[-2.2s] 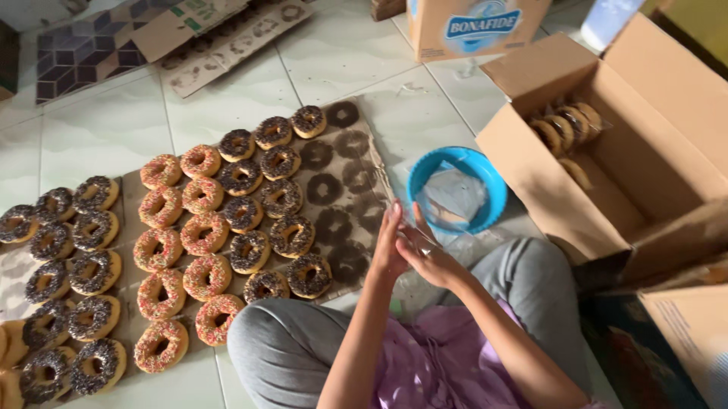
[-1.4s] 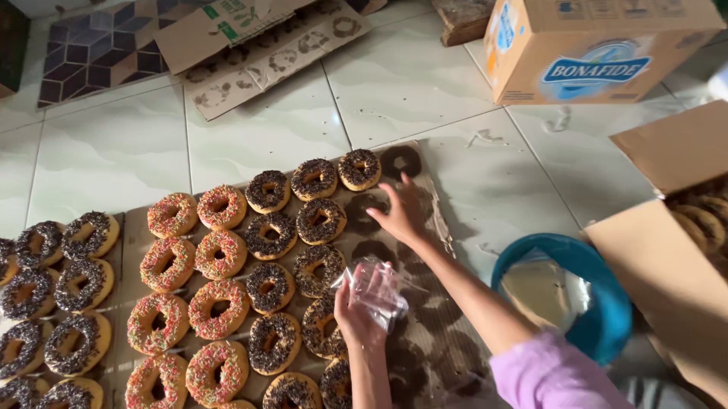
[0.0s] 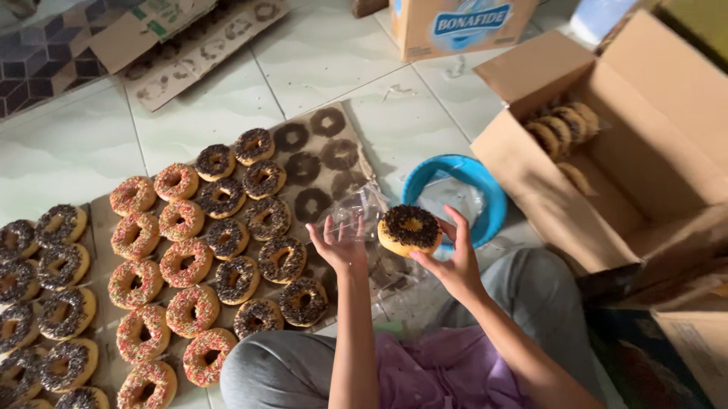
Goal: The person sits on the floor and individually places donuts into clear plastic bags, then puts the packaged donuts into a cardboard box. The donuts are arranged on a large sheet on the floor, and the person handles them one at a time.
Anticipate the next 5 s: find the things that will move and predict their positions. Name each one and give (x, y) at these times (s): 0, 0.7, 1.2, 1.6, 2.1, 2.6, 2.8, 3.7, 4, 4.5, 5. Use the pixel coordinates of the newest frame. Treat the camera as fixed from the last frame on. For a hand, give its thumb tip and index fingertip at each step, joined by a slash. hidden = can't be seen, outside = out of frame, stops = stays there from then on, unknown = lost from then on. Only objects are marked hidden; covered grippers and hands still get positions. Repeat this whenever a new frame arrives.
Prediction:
chocolate sprinkle donut: (409, 229) (438, 232) (419, 229) (417, 236) (424, 239) (386, 239) (397, 245) (461, 266) (456, 261) (459, 259) (475, 259)
clear plastic bag: (355, 218) (462, 255) (440, 247) (433, 255) (436, 256) (395, 247) (407, 252) (466, 254) (466, 259) (471, 258) (485, 260)
left hand: (310, 227)/(330, 216) (428, 241)/(430, 222) (428, 245)/(421, 220) (383, 229)/(416, 219) (382, 230)/(426, 221) (346, 237)/(392, 219) (357, 236)/(397, 222) (421, 234)/(424, 235) (417, 231)/(416, 232) (425, 237)/(420, 242) (420, 226)/(438, 219)
right hand: (414, 256)/(446, 211) (450, 275)/(496, 228) (478, 241)/(468, 245) (443, 277)/(446, 269) (431, 300)/(434, 294) (463, 336)/(463, 335) (441, 276)/(442, 267) (488, 235)/(479, 235) (488, 243)/(482, 238) (491, 238)/(481, 230) (495, 217)/(493, 213)

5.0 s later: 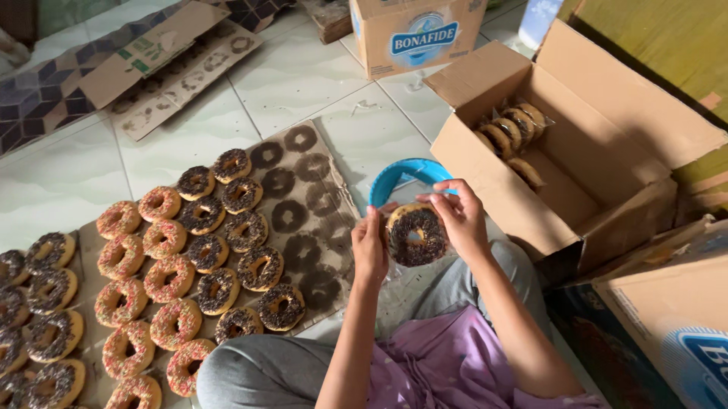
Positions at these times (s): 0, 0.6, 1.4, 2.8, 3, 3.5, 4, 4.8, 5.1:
chocolate sprinkle donut: (416, 234) (476, 153) (529, 155) (542, 165) stops
clear plastic bag: (415, 229) (472, 154) (527, 153) (544, 165) stops
clear plastic bag: hidden hidden hidden (412, 212) (412, 223) (402, 255) (369, 276) (377, 274) (302, 256)
left hand: (370, 210)/(388, 203) (370, 192)/(374, 184) (357, 210)/(366, 205) (403, 224)/(403, 220) (407, 233)/(406, 228) (396, 240)/(396, 238) (389, 252)/(405, 242) (369, 243)/(374, 235) (273, 249)/(283, 244)
right hand: (435, 196)/(435, 193) (468, 175)/(478, 166) (532, 133)/(532, 135) (424, 214)/(430, 214) (422, 229)/(434, 210) (419, 252)/(415, 258) (422, 278)/(368, 268) (359, 297)/(366, 254) (339, 295)/(339, 277)

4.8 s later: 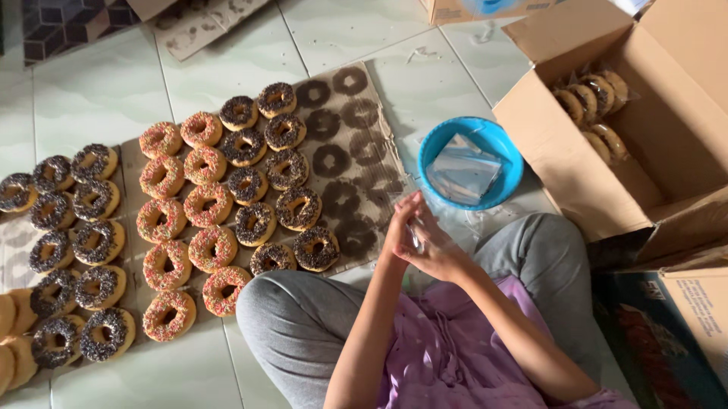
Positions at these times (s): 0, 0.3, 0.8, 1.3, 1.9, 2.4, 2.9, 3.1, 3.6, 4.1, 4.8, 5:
chocolate sprinkle donut: (316, 249) (316, 249) (347, 235) (440, 204) (432, 198) (433, 194) (410, 185) (420, 186) (432, 174) (406, 182) (458, 214) (469, 212)
clear plastic bag: (416, 231) (341, 204) (326, 198) (379, 192) (427, 195) (437, 199) (418, 193) (433, 192) (439, 180) (411, 179) (459, 200) (469, 200)
left hand: (412, 199)/(416, 192) (314, 194)/(323, 190) (285, 193)/(316, 190) (346, 184)/(355, 178) (400, 191)/(403, 166) (413, 194)/(428, 177) (405, 195)/(412, 176) (417, 199)/(419, 182) (397, 170)/(436, 162) (375, 169)/(415, 161) (420, 189)/(429, 190) (428, 192)/(435, 195)
right hand: (398, 250)/(408, 209) (374, 247)/(375, 230) (339, 253)/(350, 209) (452, 228)/(485, 171) (447, 225)/(486, 182) (438, 228)/(491, 185) (478, 205)/(463, 206) (464, 204)/(461, 201) (442, 230)/(442, 220) (458, 278)/(463, 267) (482, 181)/(484, 182) (500, 181)/(500, 184)

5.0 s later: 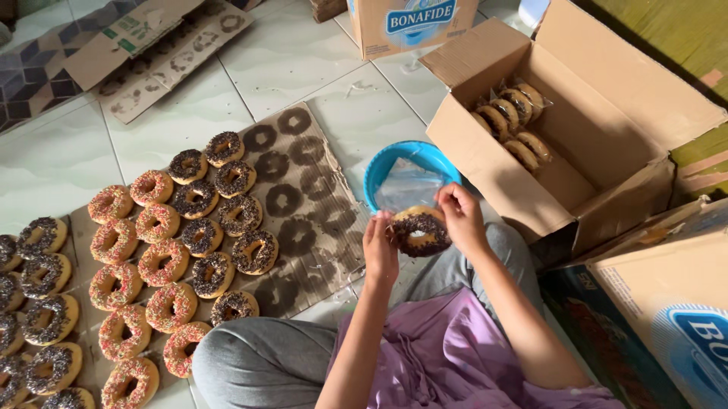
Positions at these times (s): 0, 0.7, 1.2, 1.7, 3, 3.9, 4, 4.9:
chocolate sprinkle donut: (420, 231) (411, 224) (407, 220) (405, 217) (535, 133) (546, 142) stops
clear plastic bag: (415, 220) (412, 210) (407, 207) (408, 208) (535, 134) (548, 143) stops
clear plastic bag: hidden hidden hidden hidden hidden (417, 188) (414, 192) (400, 254)
left hand: (379, 217)/(386, 219) (377, 197)/(377, 200) (378, 201)/(372, 207) (358, 191)/(359, 200) (363, 199)/(362, 196) (406, 190)/(400, 177) (401, 193)/(393, 187) (383, 236)/(382, 243)
right hand: (442, 198)/(442, 201) (448, 208)/(445, 202) (440, 202)/(431, 194) (452, 184)/(455, 186) (533, 128)/(534, 127) (434, 213)/(431, 208) (427, 220)/(427, 210) (425, 234)/(421, 240)

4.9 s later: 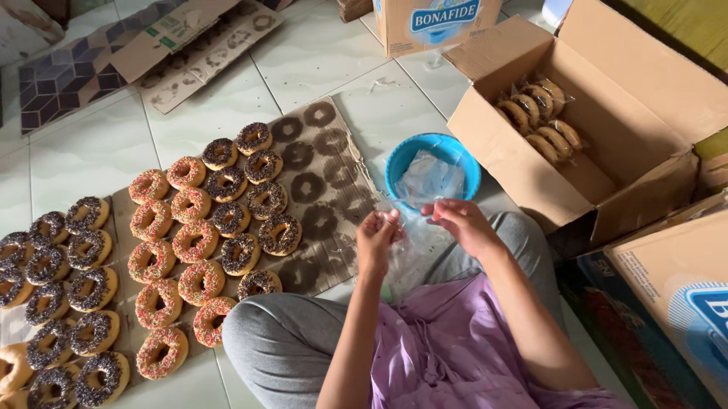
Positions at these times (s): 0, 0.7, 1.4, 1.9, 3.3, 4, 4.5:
chocolate sprinkle donut: (279, 234) (279, 234) (279, 234) (279, 234) (411, 194) (396, 188) (386, 187)
clear plastic bag: (412, 231) (376, 236) (395, 234) (288, 212) (381, 185) (402, 195) (393, 194)
left hand: (396, 214)/(395, 221) (384, 241)/(381, 234) (380, 206)/(384, 206) (254, 202)/(266, 200) (334, 188)/(345, 169) (391, 197)/(400, 187) (390, 199)/(382, 185)
right hand: (437, 211)/(433, 217) (424, 219)/(384, 220) (375, 247)/(380, 213) (329, 246)/(332, 221) (409, 213)/(448, 166) (407, 220)/(439, 171) (427, 195)/(427, 197)

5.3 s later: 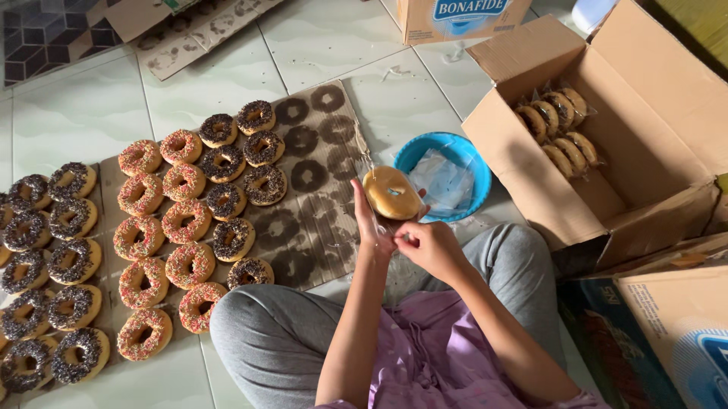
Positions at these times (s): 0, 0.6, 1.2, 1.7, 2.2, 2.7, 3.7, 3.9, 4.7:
chocolate sprinkle donut: (391, 193) (372, 190) (356, 183) (394, 190) (450, 217) (455, 219) (462, 206) (458, 205) (631, 98)
clear plastic bag: (390, 201) (372, 198) (357, 181) (397, 192) (444, 203) (452, 206) (454, 197) (455, 200) (624, 102)
left hand: (351, 184)/(393, 176) (335, 181)/(375, 172) (316, 182)/(353, 168) (359, 183)/(395, 176) (411, 194)/(415, 193) (427, 185)/(431, 188) (409, 172)/(405, 176) (413, 178)/(426, 170) (398, 165)/(400, 163)
right hand: (397, 241)/(399, 237) (387, 243)/(386, 238) (413, 275)/(416, 270) (424, 213)/(425, 199) (474, 191)/(481, 192) (484, 194)/(474, 189) (493, 179)/(493, 186) (488, 177)/(493, 168) (616, 113)/(636, 99)

